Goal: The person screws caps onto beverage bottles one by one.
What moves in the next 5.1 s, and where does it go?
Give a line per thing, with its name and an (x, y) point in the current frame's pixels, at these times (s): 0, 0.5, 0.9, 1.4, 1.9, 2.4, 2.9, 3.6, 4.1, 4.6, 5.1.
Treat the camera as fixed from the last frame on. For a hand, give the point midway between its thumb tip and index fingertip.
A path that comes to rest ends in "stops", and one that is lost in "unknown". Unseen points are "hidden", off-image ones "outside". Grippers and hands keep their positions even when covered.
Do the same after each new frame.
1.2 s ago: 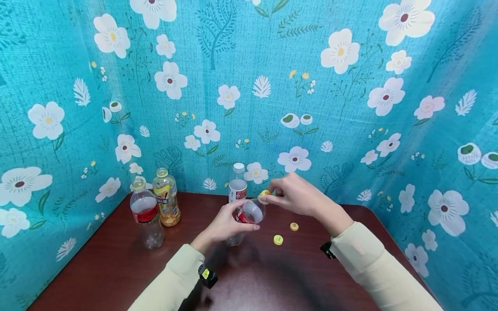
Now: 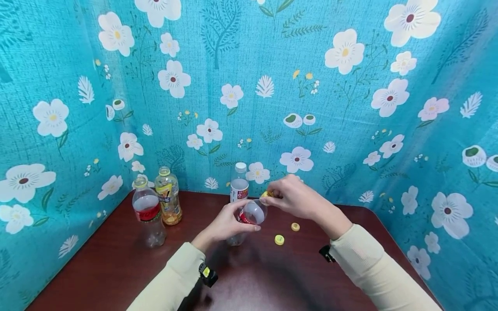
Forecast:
right hand: (269, 203) (268, 203) (268, 198) (266, 193) (268, 197) (267, 195) (266, 195) (266, 197) (267, 199) (267, 200) (264, 197)

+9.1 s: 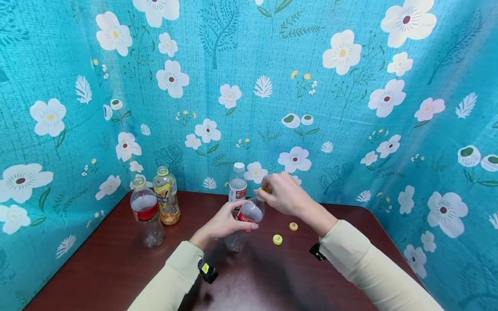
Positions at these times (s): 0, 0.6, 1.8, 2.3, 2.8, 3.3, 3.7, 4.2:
right hand: (263, 195) (261, 194) (267, 197) (264, 196) (262, 191) (274, 191) (264, 196) (264, 191)

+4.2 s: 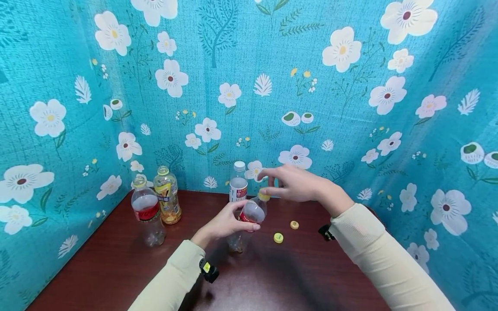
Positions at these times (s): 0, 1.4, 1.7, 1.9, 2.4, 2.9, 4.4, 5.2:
clear cola bottle with red label: (248, 219) (248, 218) (248, 218) (249, 219) (247, 219) (248, 218) (235, 203) (220, 181)
yellow bottle cap: (264, 194) (264, 194) (264, 194) (263, 192) (262, 191) (261, 189) (235, 174) (219, 154)
left hand: (262, 216) (262, 215) (263, 215) (262, 213) (262, 207) (262, 205) (243, 189) (225, 166)
right hand: (264, 190) (264, 197) (265, 197) (265, 195) (265, 194) (264, 194) (275, 189) (298, 224)

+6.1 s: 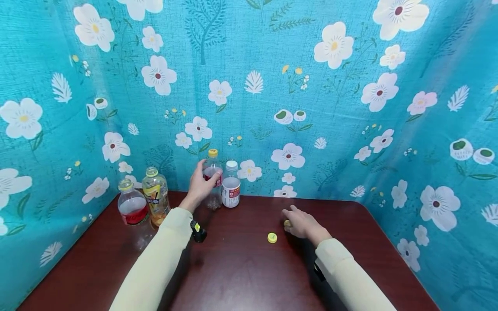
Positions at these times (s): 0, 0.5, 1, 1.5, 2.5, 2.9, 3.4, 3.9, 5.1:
clear cola bottle with red label: (136, 217) (136, 217) (136, 217) (136, 217) (139, 213) (159, 208) (199, 204) (227, 207) (243, 206)
yellow bottle cap: (287, 224) (285, 222) hidden hidden (285, 213) (284, 208) (281, 200) (281, 189) (263, 178)
left hand: (216, 165) (214, 171) (194, 185) (139, 181) (145, 196) (164, 191) (206, 185) (236, 193) (259, 197)
right hand: (287, 222) (287, 225) (289, 226) (289, 224) (288, 214) (286, 209) (285, 201) (284, 191) (268, 181)

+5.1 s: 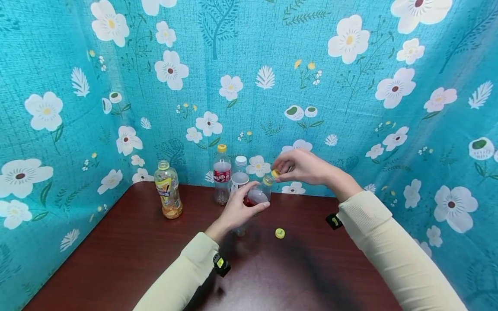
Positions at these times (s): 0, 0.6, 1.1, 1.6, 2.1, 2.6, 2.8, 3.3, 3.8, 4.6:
yellow bottle cap: (275, 175) (273, 181) stops
right hand: (278, 177) (278, 184) (278, 185) (277, 186) (278, 188) (278, 187) (278, 188) (278, 188) (281, 189) (278, 187)

